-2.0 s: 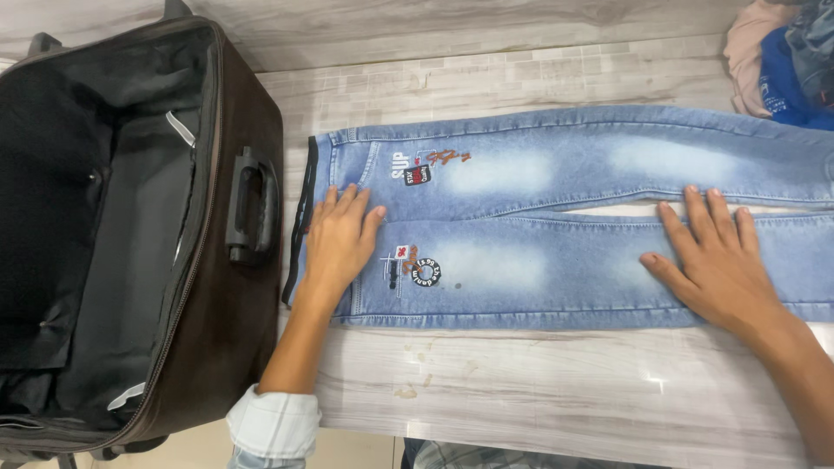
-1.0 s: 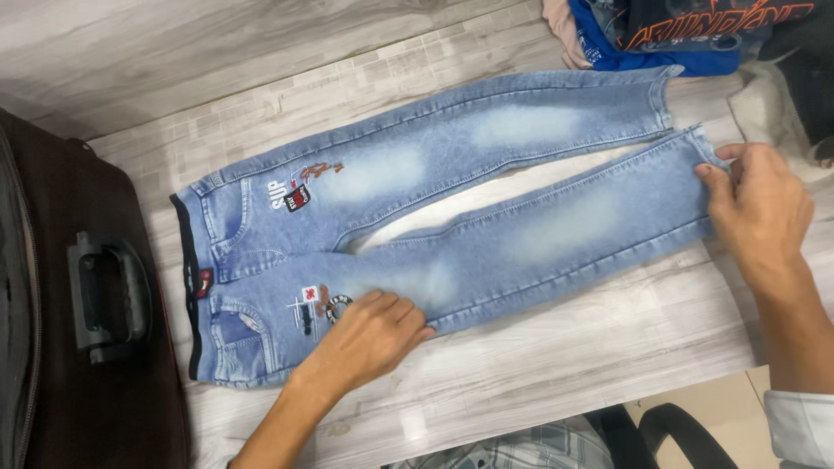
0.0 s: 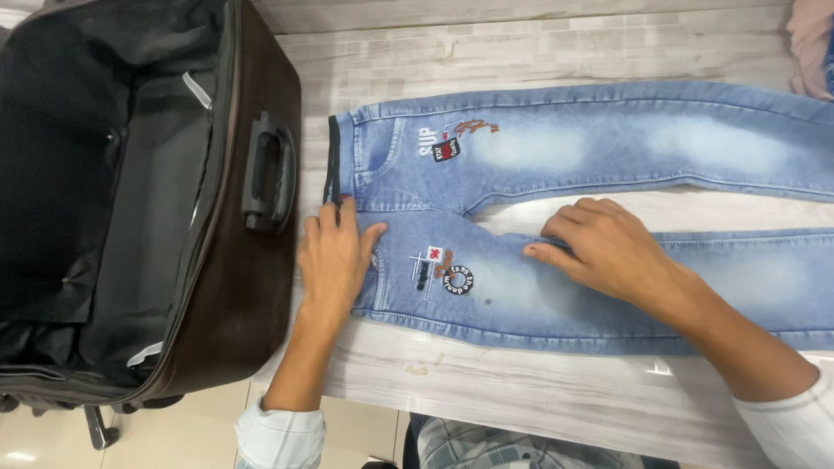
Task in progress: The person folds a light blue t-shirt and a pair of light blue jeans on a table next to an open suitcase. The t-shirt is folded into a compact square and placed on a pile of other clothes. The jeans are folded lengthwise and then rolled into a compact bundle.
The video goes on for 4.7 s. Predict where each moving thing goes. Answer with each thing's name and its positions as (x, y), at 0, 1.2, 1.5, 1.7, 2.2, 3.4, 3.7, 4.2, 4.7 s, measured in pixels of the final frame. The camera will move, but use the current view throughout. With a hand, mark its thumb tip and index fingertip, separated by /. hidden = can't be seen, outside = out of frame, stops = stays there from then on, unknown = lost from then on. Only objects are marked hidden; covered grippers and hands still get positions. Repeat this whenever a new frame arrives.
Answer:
light blue jeans: (612, 280) (586, 268) (583, 262) (579, 252) (586, 255) (575, 194) (590, 162) (576, 163) (574, 163)
left hand: (378, 226)/(348, 200) (426, 203)/(402, 166) (484, 190)/(460, 145) (474, 208)/(453, 161) (460, 220)/(434, 168) (368, 164)/(364, 164) (387, 104)/(379, 110) (438, 122)/(432, 111) (446, 122)/(439, 108)
right hand: (539, 248)/(553, 235) (650, 206)/(662, 161) (720, 199)/(752, 150) (714, 223)/(745, 171) (759, 236)/(784, 203) outside (831, 125)/outside (706, 138)/(729, 114) (683, 133)/(710, 107)

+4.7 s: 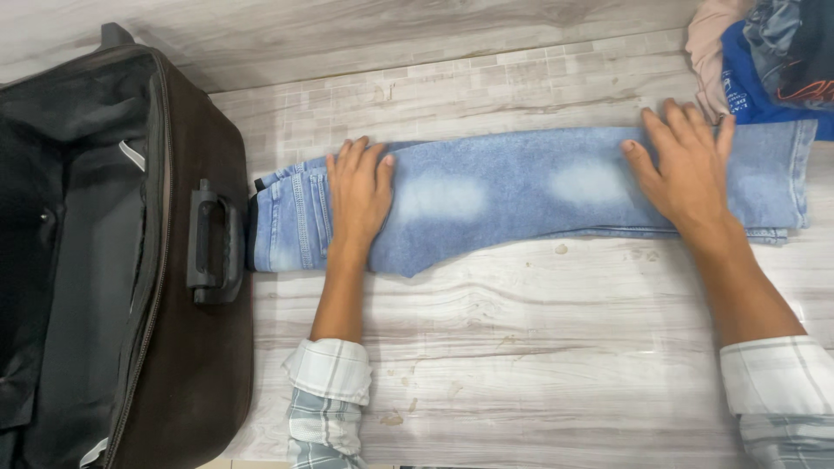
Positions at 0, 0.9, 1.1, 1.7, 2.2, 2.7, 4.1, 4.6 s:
light blue jeans: (524, 185) (545, 179) (541, 179) (532, 185) (535, 183) (527, 174) (532, 186) (528, 188)
left hand: (392, 158)/(384, 145) (441, 175)/(439, 144) (440, 175)/(437, 145) (444, 178)/(441, 146) (446, 177)/(419, 144) (446, 157)/(411, 117) (762, 267)/(769, 255) (736, 253)/(744, 255)
right hand: (622, 145)/(644, 118) (456, 200)/(464, 149) (474, 197)/(482, 147) (542, 187)/(563, 137) (661, 191)/(681, 145) (674, 219)/(692, 178) (819, 175)/(827, 162) (820, 175)/(821, 162)

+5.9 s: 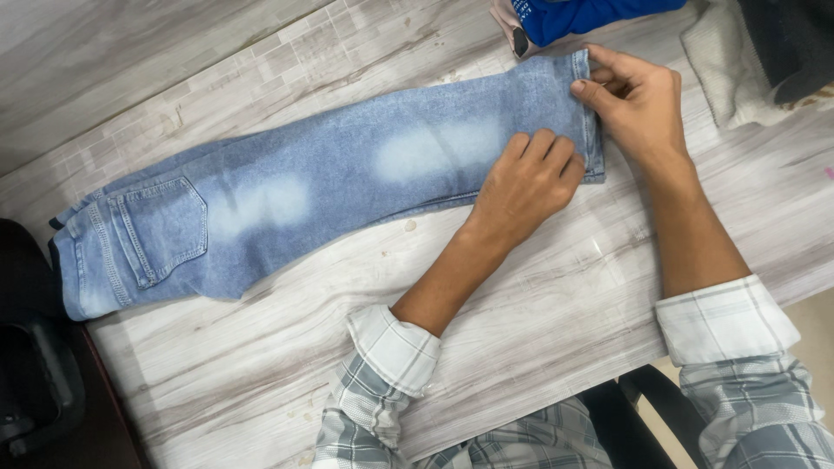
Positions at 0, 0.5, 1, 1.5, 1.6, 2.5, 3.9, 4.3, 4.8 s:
left hand: (564, 159)/(566, 160) (582, 166)/(579, 164) (571, 171)/(573, 172) (463, 184)/(464, 172) (450, 190)/(450, 177) (475, 182)/(482, 175) (425, 145)/(411, 138) (419, 202)/(401, 175) (405, 206)/(413, 195)
right hand: (575, 84)/(586, 47) (580, 83)/(591, 53) (582, 88)/(592, 62) (578, 92)/(593, 66) (577, 91)/(592, 67) (571, 103)/(582, 74) (575, 96)/(597, 73) (576, 110)/(597, 71) (580, 104)/(599, 71)

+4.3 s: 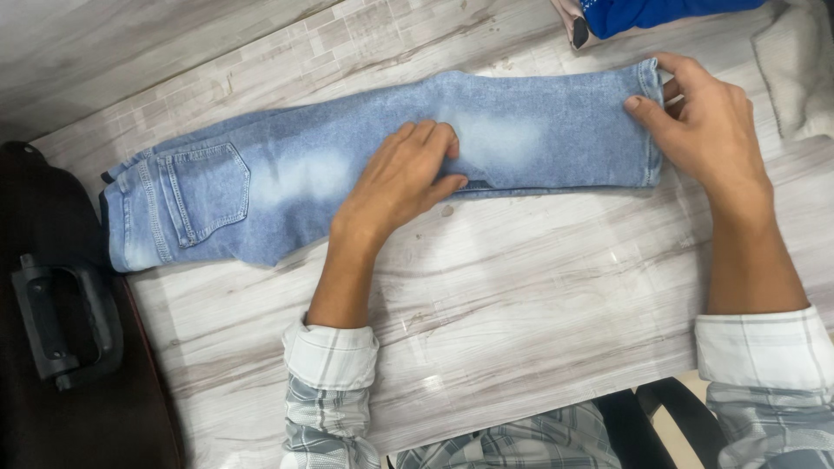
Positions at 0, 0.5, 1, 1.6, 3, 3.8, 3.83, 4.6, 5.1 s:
light blue jeans: (384, 150) (392, 150) (394, 149) (411, 146) (406, 145) (408, 144) (407, 144) (405, 148) (393, 149)
left hand: (463, 186)/(447, 158) (448, 189)/(456, 179) (397, 112)/(370, 87) (414, 137)/(397, 103) (369, 98)/(361, 99) (417, 198)/(398, 178) (415, 200)/(400, 183) (399, 183)/(368, 132) (367, 205)/(362, 197)
right hand: (634, 101)/(661, 60) (640, 95)/(665, 60) (651, 86)/(674, 67) (669, 84)/(706, 25) (479, 123)/(483, 74) (479, 124)/(483, 74) (479, 124)/(483, 74) (419, 153)/(420, 99) (410, 159)/(415, 105)

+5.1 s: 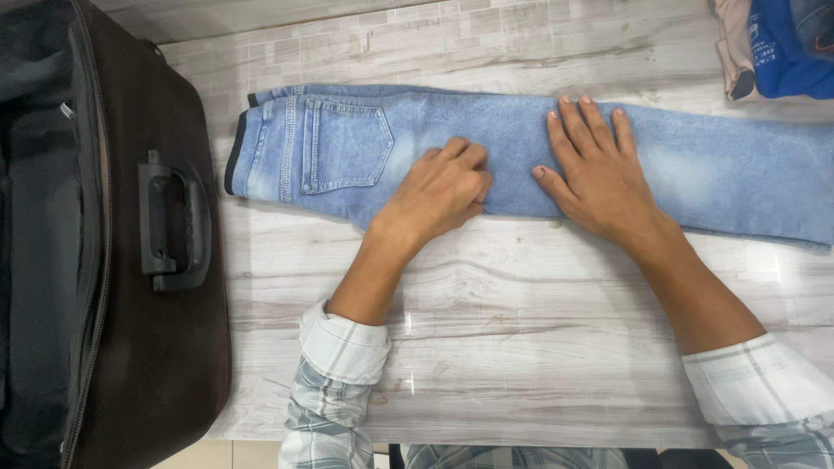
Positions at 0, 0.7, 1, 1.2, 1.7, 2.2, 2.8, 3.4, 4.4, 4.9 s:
light blue jeans: (524, 156) (532, 160) (531, 164) (531, 165) (539, 180) (535, 184) (522, 181) (526, 182) (547, 179) (550, 172)
left hand: (481, 204)/(479, 195) (413, 207)/(380, 205) (403, 194)/(379, 200) (388, 188)/(365, 190) (290, 174)/(285, 160) (286, 156)/(279, 142) (271, 133)/(263, 130) (282, 151)/(270, 141) (328, 140)/(295, 119) (319, 139)/(294, 115)
right hand: (536, 170)/(554, 118) (496, 174)/(503, 124) (485, 181)/(494, 131) (487, 182)/(495, 131) (513, 198)/(510, 151) (411, 147)/(412, 126) (400, 130)/(412, 120) (407, 142)/(398, 121) (512, 185)/(526, 123) (691, 180)/(722, 129)

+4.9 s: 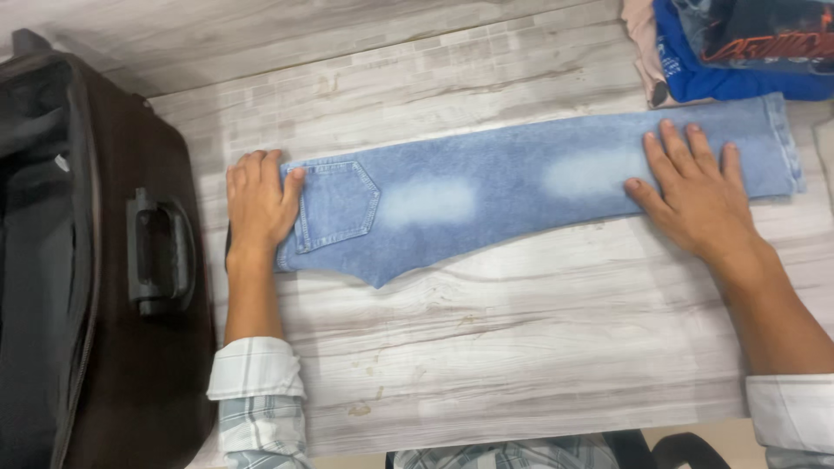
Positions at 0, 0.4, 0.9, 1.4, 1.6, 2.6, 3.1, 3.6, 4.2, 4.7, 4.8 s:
light blue jeans: (508, 185) (522, 182) (501, 187) (520, 189) (520, 188) (490, 196) (487, 197) (478, 191) (462, 188) (460, 192) (456, 194)
left hand: (300, 172)/(276, 153) (455, 152)/(421, 109) (709, 222)/(690, 162) (716, 216)/(697, 170) (707, 194)/(700, 159) (685, 139)/(684, 96) (679, 137)/(689, 121) (657, 122)/(697, 53) (637, 103)/(671, 96) (606, 132)/(647, 104) (609, 134)/(647, 113)
right hand: (630, 182)/(651, 137) (800, 160)/(810, 145) (760, 169)/(794, 165) (793, 164)/(825, 136) (761, 179)/(747, 166) (684, 206)/(699, 160) (683, 198)/(750, 157) (670, 197)/(724, 168) (665, 207)/(673, 165) (640, 203)/(655, 175) (640, 207)/(687, 171)

